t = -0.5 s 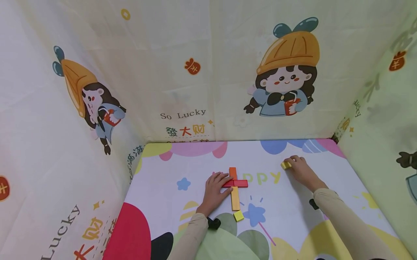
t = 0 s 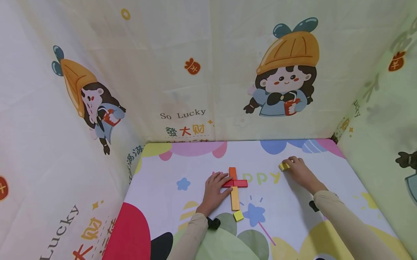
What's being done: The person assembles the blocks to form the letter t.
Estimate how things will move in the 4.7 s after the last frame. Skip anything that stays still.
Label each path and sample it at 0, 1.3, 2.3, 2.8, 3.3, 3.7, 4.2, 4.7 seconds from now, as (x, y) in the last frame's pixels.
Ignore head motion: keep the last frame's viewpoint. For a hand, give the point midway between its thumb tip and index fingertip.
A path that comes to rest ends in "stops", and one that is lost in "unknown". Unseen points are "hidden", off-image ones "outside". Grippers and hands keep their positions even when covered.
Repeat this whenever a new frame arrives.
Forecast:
pale yellow rectangular block: (285, 166) (280, 174) (279, 177) (276, 181) (275, 183) (274, 186) (273, 189) (270, 193)
right hand: (288, 167) (282, 175) (281, 179) (279, 183) (277, 186) (275, 189) (274, 193) (270, 198)

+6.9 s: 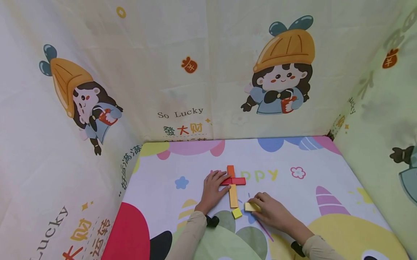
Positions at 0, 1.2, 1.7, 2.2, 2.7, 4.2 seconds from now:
left hand: (231, 183) (231, 183) (230, 183) (231, 183) (230, 183) (226, 207)

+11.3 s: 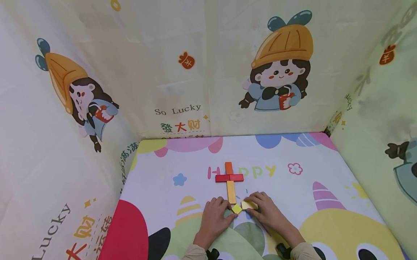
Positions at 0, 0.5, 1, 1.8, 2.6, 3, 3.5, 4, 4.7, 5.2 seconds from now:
left hand: (234, 216) (232, 213) (227, 201) (222, 179) (221, 178) (221, 178) (221, 178) (222, 177) (225, 175) (225, 175)
right hand: (246, 208) (247, 207) (249, 199) (243, 181) (233, 168) (230, 166) stops

